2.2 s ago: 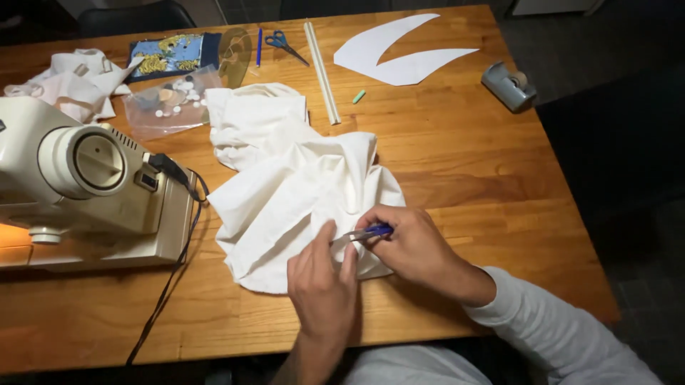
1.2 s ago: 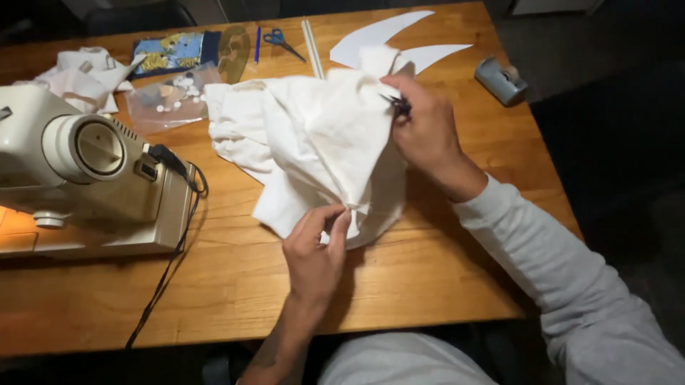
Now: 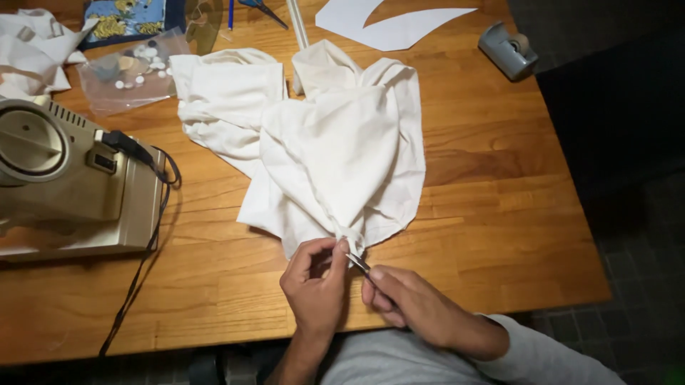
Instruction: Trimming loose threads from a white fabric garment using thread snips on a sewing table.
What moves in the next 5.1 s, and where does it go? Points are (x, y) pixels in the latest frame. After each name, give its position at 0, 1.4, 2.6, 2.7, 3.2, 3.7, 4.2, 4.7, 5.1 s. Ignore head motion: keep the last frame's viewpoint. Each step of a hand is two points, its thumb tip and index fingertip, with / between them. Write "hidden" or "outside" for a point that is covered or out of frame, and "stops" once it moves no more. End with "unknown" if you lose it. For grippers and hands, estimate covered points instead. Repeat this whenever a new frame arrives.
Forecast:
blue-handled thread snips: (367, 271) (355, 249) (355, 250) (355, 248) (370, 226) (394, 222) (359, 244) stops
right hand: (372, 269)/(368, 302) (359, 252)/(360, 280) (357, 252)/(361, 280) (358, 253)/(360, 281) (343, 235)/(350, 225) (376, 222)/(381, 221) (364, 247)/(366, 278) stops

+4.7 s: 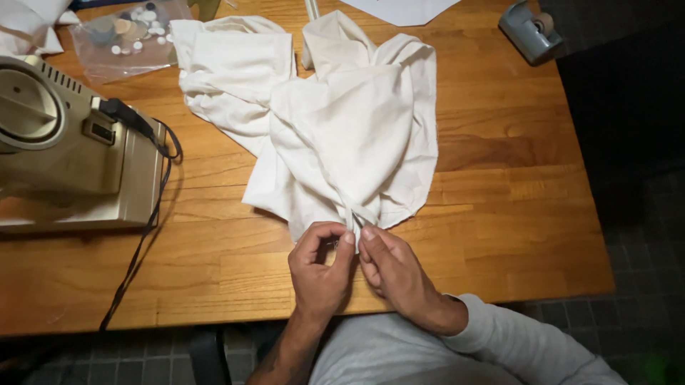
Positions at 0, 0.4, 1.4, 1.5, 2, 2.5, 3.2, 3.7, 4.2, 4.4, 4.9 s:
blue-handled thread snips: (361, 225) (362, 225) (377, 212) (376, 216) (381, 213) (422, 219) (382, 250) stops
white fabric garment: (347, 134) (348, 136) (347, 141) (348, 142) (351, 146) (356, 160) stops
left hand: (348, 233)/(348, 233) (348, 234)/(348, 235) (361, 224)/(355, 224) (357, 226)/(353, 224) (356, 230)/(354, 224) (371, 246)/(369, 243) (369, 251)/(367, 250) stops
right hand: (366, 229)/(370, 262) (368, 230)/(371, 261) (363, 222)/(365, 220) (366, 227)/(365, 218) (375, 223)/(374, 220) (409, 221)/(412, 232) (385, 256)/(396, 287) stops

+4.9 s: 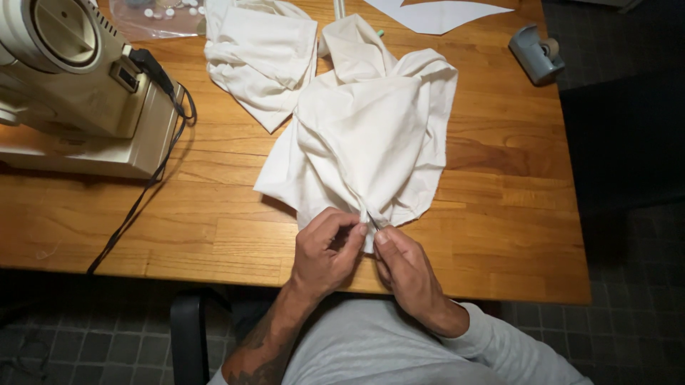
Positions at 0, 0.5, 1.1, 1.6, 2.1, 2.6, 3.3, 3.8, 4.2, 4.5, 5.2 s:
blue-handled thread snips: (377, 226) (377, 229) (392, 203) (402, 200) (375, 224) (371, 221) (389, 207) (411, 187) (390, 225) (374, 222) (370, 218)
left hand: (362, 224)/(360, 224) (361, 224)/(358, 225) (360, 220)/(354, 221) (355, 216)/(356, 230) (357, 222)/(357, 231) (358, 221)/(356, 232) (356, 219)/(354, 232) (348, 221)/(343, 238) (356, 218)/(345, 217) (357, 211)/(356, 214) (356, 214)/(356, 215)
right hand: (379, 233)/(386, 264) (379, 235)/(386, 263) (368, 211)/(370, 210) (387, 203)/(390, 201) (378, 229)/(386, 261) (374, 225)/(385, 256) (366, 215)/(375, 200) (388, 193)/(394, 194) (402, 230)/(406, 263) (378, 226)/(383, 257) (376, 222)/(377, 256)

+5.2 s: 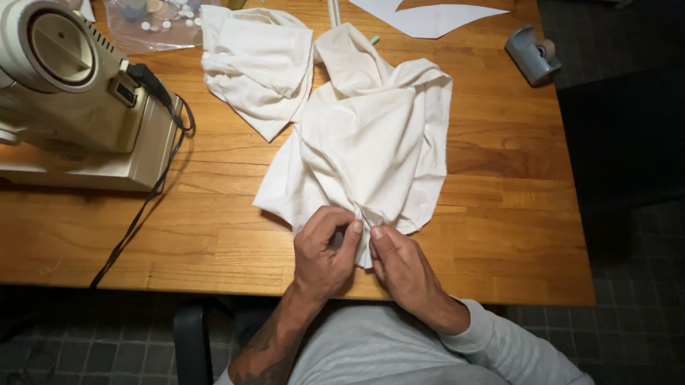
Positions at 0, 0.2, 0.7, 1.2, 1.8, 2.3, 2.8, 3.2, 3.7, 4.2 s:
blue-handled thread snips: (370, 225) (373, 225) (405, 196) (421, 202) (378, 223) (413, 228) (399, 198) (403, 194) (401, 199) (383, 245)
white fabric garment: (361, 147) (361, 147) (364, 147) (361, 149) (365, 148) (364, 147) (362, 148) (365, 154) (372, 173) (373, 177)
left hand: (356, 221)/(356, 222) (356, 220)/(355, 222) (354, 221)/(352, 226) (361, 225)/(360, 229) (361, 226)/(358, 232) (360, 226)/(354, 233) (360, 205)/(355, 215) (359, 215)/(351, 226) (373, 256)/(357, 263) (357, 239)/(353, 247)
right hand: (377, 228)/(379, 262) (378, 228)/(383, 262) (388, 201)/(390, 201) (427, 207)/(414, 234) (382, 227)/(390, 258) (383, 231)/(400, 216) (381, 206)/(383, 200) (383, 198)/(384, 203) (378, 207)/(381, 214) (393, 249)/(402, 280)

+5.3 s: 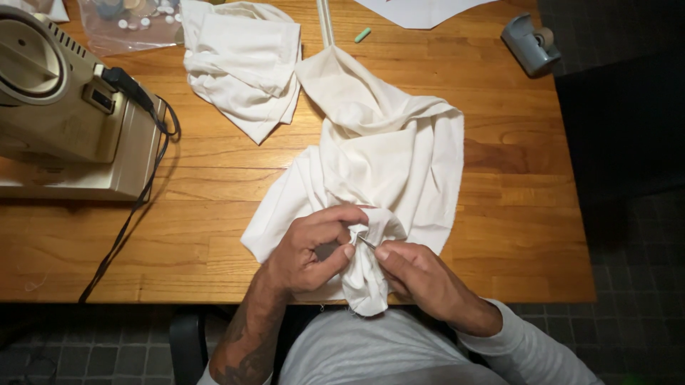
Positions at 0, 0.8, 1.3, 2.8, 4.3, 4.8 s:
blue-handled thread snips: (371, 246) (370, 245) (371, 242) (372, 243) (377, 241) (385, 211)
right hand: (378, 249)/(400, 279) (376, 249)/(398, 273) (378, 246)/(403, 270) (379, 247)/(403, 270) (382, 247)/(406, 267) (373, 232)/(385, 195)

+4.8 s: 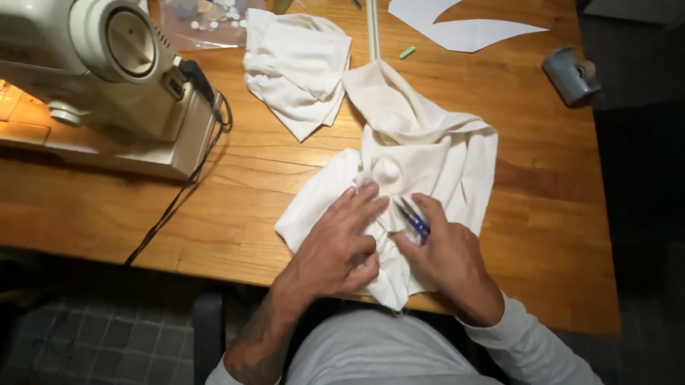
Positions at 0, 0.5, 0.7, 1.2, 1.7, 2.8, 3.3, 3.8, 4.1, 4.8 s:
blue-handled thread snips: (413, 219) (441, 232) (470, 244) (430, 245) (432, 236) (398, 266) (401, 250) (441, 214) (442, 225) (404, 254)
left hand: (379, 256)/(369, 254) (355, 257)/(343, 258) (383, 268)/(356, 252) (383, 227)/(374, 230) (390, 244)/(378, 245) (379, 238)/(373, 232) (378, 238)/(372, 232) (377, 235)/(375, 233) (376, 232)/(370, 230) (373, 237)/(369, 234)
right hand: (400, 237)/(414, 204) (437, 246)/(441, 237) (456, 243)/(450, 234) (393, 226)/(394, 223) (399, 226)/(399, 219) (392, 248)/(392, 280) (399, 257)/(411, 281) (419, 219)/(423, 216) (428, 228)/(433, 193) (419, 238)/(400, 281)

